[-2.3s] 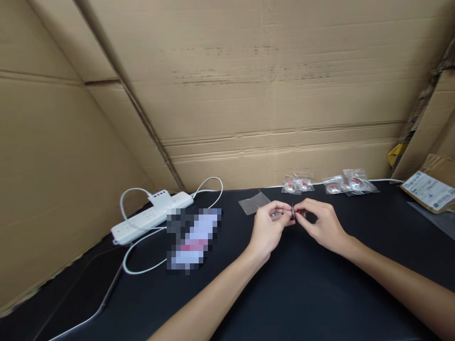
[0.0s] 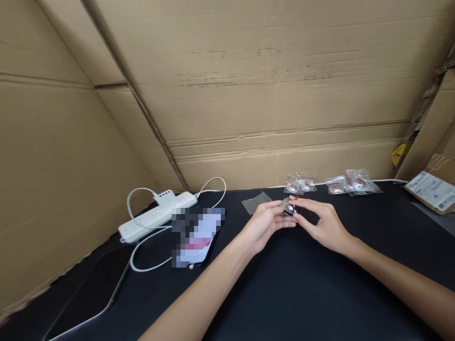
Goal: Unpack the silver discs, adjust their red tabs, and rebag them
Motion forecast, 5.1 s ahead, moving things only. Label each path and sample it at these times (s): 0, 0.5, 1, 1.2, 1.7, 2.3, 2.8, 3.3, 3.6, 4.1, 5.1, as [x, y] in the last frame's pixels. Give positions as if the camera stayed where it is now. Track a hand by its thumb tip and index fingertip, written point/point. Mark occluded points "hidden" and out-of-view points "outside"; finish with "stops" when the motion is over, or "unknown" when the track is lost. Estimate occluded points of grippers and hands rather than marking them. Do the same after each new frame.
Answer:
silver disc pair with red tabs: [289, 207] [291, 204] [291, 206] [292, 208] [289, 217] [291, 248] [288, 240] [293, 216] [292, 215] [288, 224] [299, 203]
clear zip bag: [256, 202] [256, 202] [256, 202] [256, 202] [256, 202] [256, 202] [256, 202] [256, 202] [261, 202] [268, 206] [285, 205]
left hand: [290, 207]/[295, 205] [290, 203]/[294, 200] [291, 205]/[292, 199] [293, 207]/[294, 201] [292, 224]/[297, 214] [290, 258]/[298, 234] [290, 240]/[296, 225] [277, 199]/[278, 203] [260, 202]/[249, 200] [265, 204]/[254, 202] [285, 197]/[282, 196]
right hand: [298, 216]/[287, 203] [297, 214]/[291, 199] [298, 210]/[296, 207] [298, 210]/[298, 211] [299, 218]/[295, 209] [301, 256]/[287, 244] [297, 244]/[297, 240] [300, 218]/[302, 215] [300, 218]/[302, 214] [297, 226]/[296, 224] [305, 204]/[307, 204]

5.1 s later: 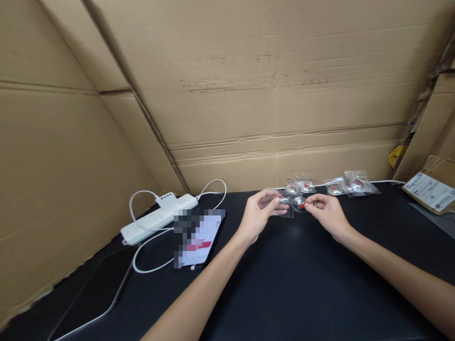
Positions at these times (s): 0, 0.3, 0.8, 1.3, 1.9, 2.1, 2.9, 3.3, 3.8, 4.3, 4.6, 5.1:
silver disc pair with red tabs: [299, 204] [296, 205] [293, 206] [288, 210] [284, 215] [283, 214] [285, 215] [292, 215] [300, 225] [298, 224] [303, 225] [300, 221]
clear zip bag: [283, 205] [289, 204] [289, 207] [285, 209] [284, 213] [282, 213] [286, 210] [293, 212] [298, 220] stops
left hand: [284, 198]/[282, 196] [284, 198]/[283, 196] [298, 212]/[296, 200] [300, 214]/[302, 200] [302, 213]/[303, 199] [300, 211]/[303, 199] [289, 201]/[290, 199] [288, 203]/[286, 206] [301, 212]/[300, 213] [291, 203]/[291, 196] [290, 202]/[290, 203] [294, 207]/[290, 202]
right hand: [304, 204]/[306, 204] [302, 205]/[304, 206] [299, 207]/[299, 207] [297, 212]/[297, 210] [293, 218]/[291, 215] [293, 215]/[290, 214] [304, 199]/[303, 199] [302, 203]/[301, 204] [303, 204]/[303, 189] [306, 199]/[302, 194] [309, 199]/[306, 200] [302, 207]/[307, 201]

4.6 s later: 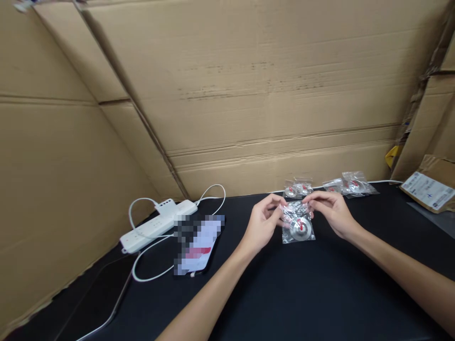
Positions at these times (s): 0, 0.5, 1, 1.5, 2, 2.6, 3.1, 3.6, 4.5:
silver disc pair with red tabs: [301, 228] [300, 224] [299, 229] [299, 227] [291, 211] [334, 182] stops
clear zip bag: [298, 223] [297, 222] [299, 227] [297, 225] [289, 208] [334, 181] stops
clear zip bag: [303, 187] [303, 187] [303, 187] [303, 187] [303, 187] [303, 187] [303, 187] [311, 192] [309, 208]
silver disc: hidden hidden hidden hidden hidden hidden [304, 188] [309, 196] [311, 209]
silver disc: hidden hidden hidden hidden hidden hidden [305, 188] [311, 196] [313, 209]
left hand: [289, 205]/[289, 206] [293, 210]/[289, 205] [292, 215]/[291, 229] [288, 214]/[285, 225] [279, 198]/[283, 204] [285, 205]/[287, 208] [285, 208]/[286, 212] [288, 222]/[289, 216] [289, 223]/[289, 216]
right hand: [308, 201]/[305, 203] [301, 209]/[305, 204] [299, 214]/[299, 216] [303, 211]/[304, 215] [298, 215]/[298, 212] [343, 184]/[349, 180] [329, 193]/[328, 182] [311, 205]/[310, 205] [315, 206]/[307, 200]

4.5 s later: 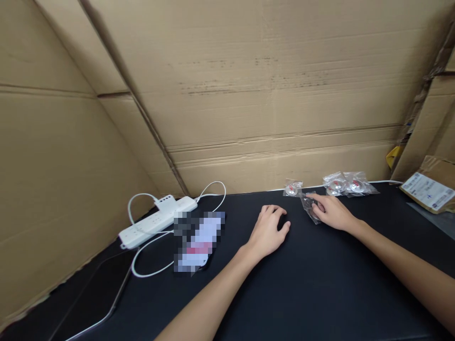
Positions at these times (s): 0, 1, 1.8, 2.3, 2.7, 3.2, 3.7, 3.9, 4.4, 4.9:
clear zip bag: [311, 207] [298, 208] [286, 203] [285, 206] [291, 211] [289, 217] [258, 209] [252, 212] [248, 213] [248, 213]
silver disc: [312, 207] [296, 213] [281, 203] [287, 209] [302, 214] [300, 212] [307, 200] [303, 204] [289, 215] [283, 219]
silver disc: [313, 208] [297, 213] [281, 205] [287, 211] [302, 216] [299, 214] [308, 202] [305, 206] [296, 219] [300, 215]
left hand: [289, 222]/[289, 214] [302, 214]/[300, 210] [278, 194]/[276, 200] [283, 196]/[281, 205] [291, 201]/[294, 209] [288, 196]/[287, 205] [248, 206]/[249, 199] [241, 210]/[239, 207] [294, 214]/[294, 214] [279, 215]/[281, 211]
right hand: [315, 205]/[307, 199] [309, 196]/[308, 195] [301, 204]/[293, 206] [297, 209]/[293, 208] [302, 202]/[300, 210] [299, 204]/[301, 211] [309, 195]/[313, 203] [305, 199]/[308, 206] [294, 213]/[293, 216] [300, 219]/[301, 219]

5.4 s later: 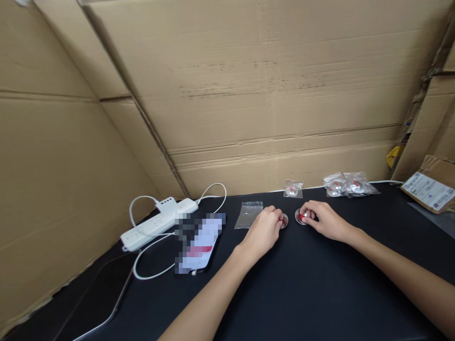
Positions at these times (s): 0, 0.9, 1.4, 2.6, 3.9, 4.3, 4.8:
red tab: hidden hidden hidden [281, 226] [293, 236] [294, 219] [297, 211]
red tab: [301, 217] [302, 218] [303, 217] [301, 217] [307, 233] stops
left hand: [280, 220]/[284, 227] [281, 221]/[284, 228] [281, 221]/[284, 228] [274, 227]/[289, 226] [284, 222]/[286, 219] [279, 216]/[282, 217] [286, 215]/[284, 219]
right hand: [304, 217]/[302, 219] [304, 216]/[303, 221] [305, 214]/[306, 216] [306, 218]/[296, 222] [297, 237]/[295, 235] [295, 220]/[294, 224] [296, 212]/[297, 209]

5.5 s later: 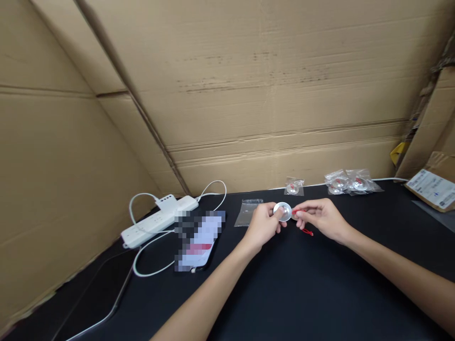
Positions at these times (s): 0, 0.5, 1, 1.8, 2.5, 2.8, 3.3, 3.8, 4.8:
silver disc: [282, 212] [288, 209] [290, 211] [292, 210] [294, 210] stops
red tab: [295, 210] [299, 209] [295, 208] [305, 211] [306, 207] [306, 210] [304, 214] [303, 215] [298, 215]
left hand: [286, 208]/[287, 215] [290, 207]/[293, 214] [293, 209]/[297, 216] [292, 209]/[299, 215] [293, 209]/[302, 213] [297, 212]/[305, 216] [300, 216]/[303, 217] [299, 216]/[296, 214] [293, 216]/[293, 212]
right hand: [295, 215]/[292, 214] [298, 206]/[301, 216] [298, 213]/[294, 211] [299, 214]/[295, 214] [302, 209]/[299, 213] [302, 210]/[299, 215] [301, 214]/[298, 219] [298, 215]/[293, 218] [294, 222]/[293, 213]

